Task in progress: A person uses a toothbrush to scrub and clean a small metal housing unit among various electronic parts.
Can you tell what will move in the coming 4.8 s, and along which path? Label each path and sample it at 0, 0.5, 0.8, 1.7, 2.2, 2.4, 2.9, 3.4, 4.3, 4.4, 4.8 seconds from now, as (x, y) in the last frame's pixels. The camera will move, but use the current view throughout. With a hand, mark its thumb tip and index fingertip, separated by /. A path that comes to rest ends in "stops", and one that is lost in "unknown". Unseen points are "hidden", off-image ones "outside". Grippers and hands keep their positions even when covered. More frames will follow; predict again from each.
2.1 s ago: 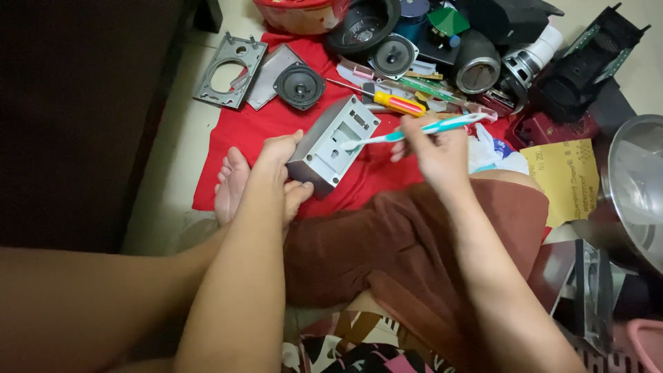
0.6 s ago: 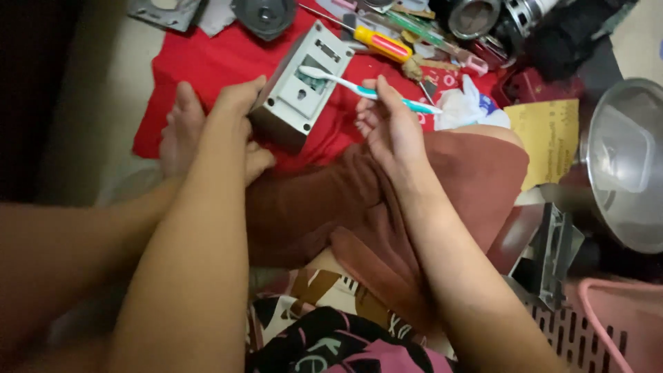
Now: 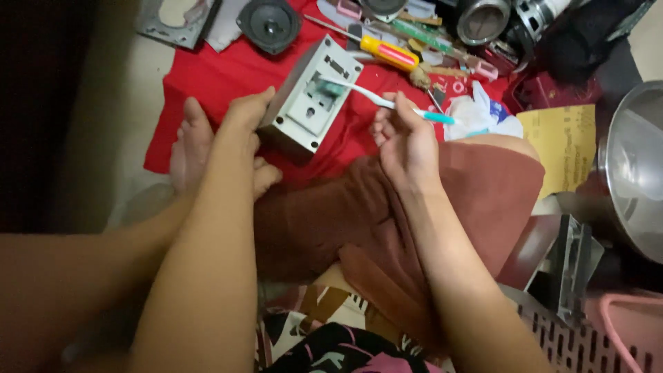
white and teal toothbrush: (385, 103) (393, 118) (376, 116) (414, 113) (387, 105) (376, 98) (374, 101) (392, 89) (379, 130) (386, 122) (386, 122)
small silver-gray housing box: (312, 96) (300, 93) (301, 98) (318, 114) (295, 110) (294, 111) (297, 96) (303, 98) (311, 101) stops
left hand: (278, 86)/(259, 98) (254, 70)/(253, 78) (263, 66)/(266, 74) (269, 75)/(275, 86) (264, 81)/(265, 98) (268, 94)/(269, 100) (267, 87)/(266, 83) (266, 65)/(270, 81) (272, 70)/(276, 88) (269, 71)/(274, 90) (260, 72)/(272, 92)
right hand: (399, 93)/(386, 94) (407, 106)/(395, 104) (399, 105)/(384, 96) (437, 112)/(435, 119) (421, 131)/(408, 117) (401, 131)/(389, 111) (385, 120)/(380, 95) (399, 104)/(396, 112) (371, 127)/(385, 141) (366, 128)/(380, 141) (371, 123)/(385, 141)

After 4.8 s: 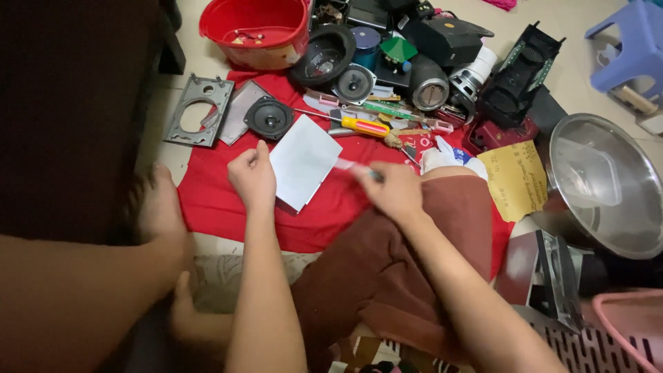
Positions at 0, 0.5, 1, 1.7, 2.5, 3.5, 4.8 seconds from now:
white and teal toothbrush: (368, 173) (374, 165) (371, 169) (373, 156) (350, 167) (360, 161) (395, 158)
small silver-gray housing box: (304, 164) (305, 165) (304, 166) (303, 165) (302, 163) (330, 159) (333, 165)
left hand: (260, 147)/(271, 162) (260, 149)/(270, 164) (250, 145)/(270, 159) (249, 143)/(269, 157) (249, 142)/(271, 157) (281, 139)/(302, 155) (289, 173)/(301, 178)
right hand: (356, 176)/(369, 188) (358, 174)/(370, 183) (354, 177)/(365, 184) (361, 166)/(369, 179) (350, 157)/(360, 168) (361, 164)/(366, 173) (374, 173)/(389, 174)

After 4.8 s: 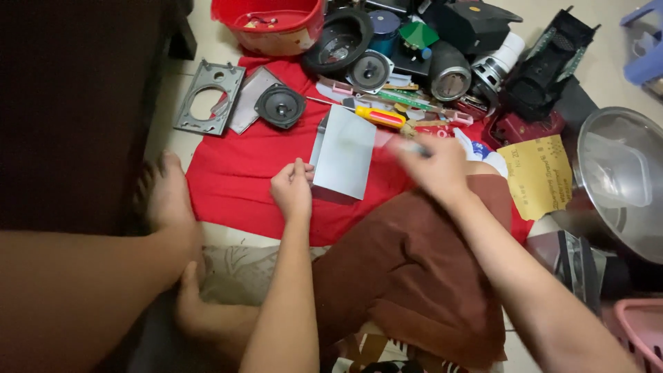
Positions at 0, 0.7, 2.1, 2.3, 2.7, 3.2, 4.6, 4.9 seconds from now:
white and teal toothbrush: (409, 148) (393, 156) (402, 152) (394, 172) (402, 152) (394, 162) (397, 155) (401, 148)
right hand: (387, 164)/(402, 165) (380, 160)/(393, 171) (397, 149)/(399, 149) (394, 167)/(394, 164) (398, 152)/(399, 149) (391, 156)/(395, 153) (393, 151)/(397, 149) (394, 146)/(399, 147)

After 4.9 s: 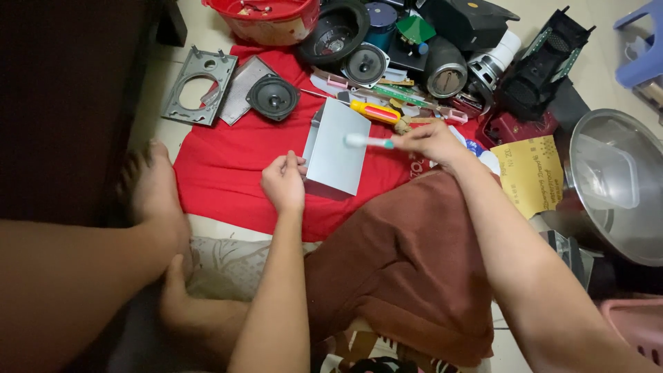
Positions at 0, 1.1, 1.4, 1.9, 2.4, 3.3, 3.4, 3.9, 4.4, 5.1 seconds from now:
white and teal toothbrush: (400, 144) (402, 138) (403, 136) (395, 153) (393, 157) (398, 144) (397, 144) (400, 138) (399, 140) (395, 144)

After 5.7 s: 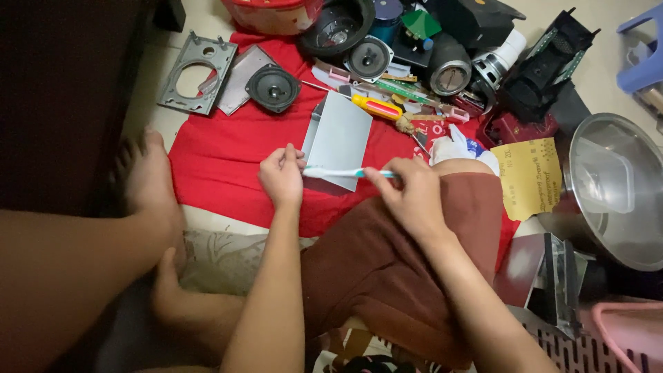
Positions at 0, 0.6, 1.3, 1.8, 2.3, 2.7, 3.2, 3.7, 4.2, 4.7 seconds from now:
white and teal toothbrush: (365, 173) (365, 180) (366, 183) (369, 189) (370, 189) (367, 190) (367, 192) (357, 197) (349, 202) (338, 196)
small silver-gray housing box: (337, 143) (337, 143) (336, 142) (337, 143) (338, 143) (336, 140) (354, 146) (349, 147) (316, 147) (309, 144)
left hand: (289, 147)/(302, 156) (289, 148)/(302, 157) (288, 147)/(301, 156) (289, 147)/(303, 157) (321, 152)/(316, 162) (339, 169)/(331, 163) (363, 131)/(346, 142) (320, 144)/(309, 140) (281, 169)/(276, 160) (275, 173)/(273, 179)
right hand: (368, 171)/(385, 180) (364, 178)/(380, 182) (365, 183)/(383, 183) (367, 186)/(385, 184) (368, 187)/(387, 189) (365, 190)/(384, 190) (368, 194)/(378, 189) (360, 197)/(372, 194) (350, 204)/(363, 193) (348, 202)/(360, 198)

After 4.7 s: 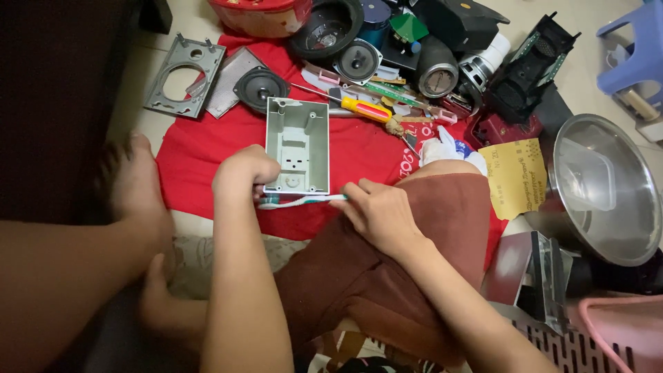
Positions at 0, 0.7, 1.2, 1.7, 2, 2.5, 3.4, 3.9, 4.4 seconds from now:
white and teal toothbrush: (326, 198) (339, 206) (350, 196) (345, 198) (353, 196) (357, 198) (360, 194) (367, 180) (393, 150)
left hand: (263, 176)/(262, 182) (266, 176)/(266, 177) (266, 176)/(266, 177) (267, 176)/(266, 178) (266, 177)/(265, 180) (266, 177)/(263, 178) (270, 177)/(265, 180) (267, 175)/(264, 179) (314, 176)/(281, 140)
right hand: (336, 204)/(348, 200) (335, 208)/(346, 203) (353, 199)/(361, 194) (347, 200)/(367, 195) (350, 197)/(369, 192) (350, 199)/(368, 196) (355, 192)/(371, 188) (379, 177)/(400, 174) (416, 155)/(431, 162)

